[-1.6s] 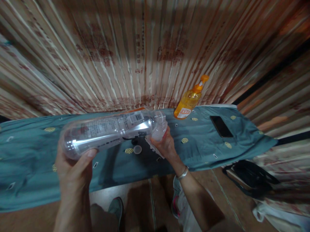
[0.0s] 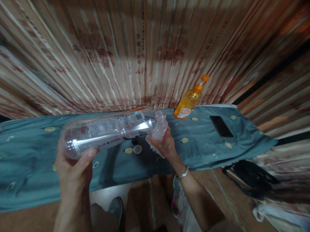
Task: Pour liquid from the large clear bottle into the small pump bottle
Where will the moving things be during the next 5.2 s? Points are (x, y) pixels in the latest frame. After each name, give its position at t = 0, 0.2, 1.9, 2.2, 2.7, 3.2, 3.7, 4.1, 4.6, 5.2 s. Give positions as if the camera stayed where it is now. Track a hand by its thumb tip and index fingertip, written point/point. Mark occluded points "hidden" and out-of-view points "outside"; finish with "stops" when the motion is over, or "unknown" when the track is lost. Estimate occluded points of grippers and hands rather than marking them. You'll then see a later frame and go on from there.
left hand: (101, 148)/(81, 128) (102, 148)/(79, 126) (104, 147)/(78, 126) (106, 148)/(78, 126) (103, 147)/(78, 125) (102, 146)/(78, 127) (102, 147)/(78, 126) (101, 149)/(75, 125) (99, 151)/(73, 126) (107, 149)/(73, 125)

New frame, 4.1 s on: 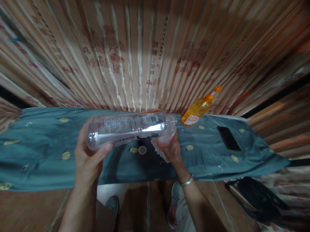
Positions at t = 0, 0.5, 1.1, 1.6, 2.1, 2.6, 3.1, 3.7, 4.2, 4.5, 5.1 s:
left hand: (115, 143)/(94, 118) (114, 145)/(93, 120) (121, 144)/(94, 118) (119, 141)/(99, 119) (121, 141)/(102, 123) (122, 142)/(97, 120) (119, 141)/(97, 120) (120, 142)/(98, 119) (121, 143)/(98, 121) (122, 144)/(99, 125) (122, 145)/(97, 121)

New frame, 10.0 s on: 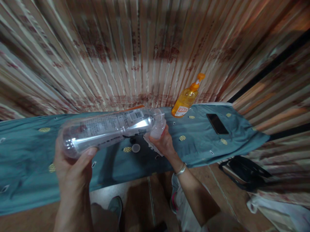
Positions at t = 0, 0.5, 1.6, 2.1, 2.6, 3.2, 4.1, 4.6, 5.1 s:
left hand: (104, 145)/(80, 127) (104, 145)/(77, 126) (102, 145)/(80, 124) (102, 141)/(90, 123) (98, 143)/(87, 128) (98, 144)/(85, 129) (99, 144)/(73, 135) stops

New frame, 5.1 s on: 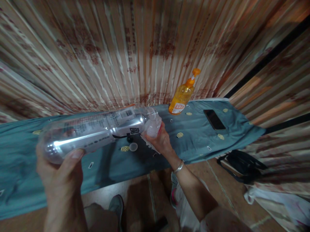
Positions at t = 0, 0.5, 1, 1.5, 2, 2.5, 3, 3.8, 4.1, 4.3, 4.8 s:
left hand: (89, 146)/(64, 137) (89, 145)/(64, 132) (92, 146)/(66, 136) (89, 149)/(63, 133) (90, 147)/(69, 134) (88, 151)/(65, 132) (89, 149)/(65, 133) (89, 150)/(64, 134) (89, 150)/(64, 131) (88, 150)/(67, 131) (88, 149)/(64, 133)

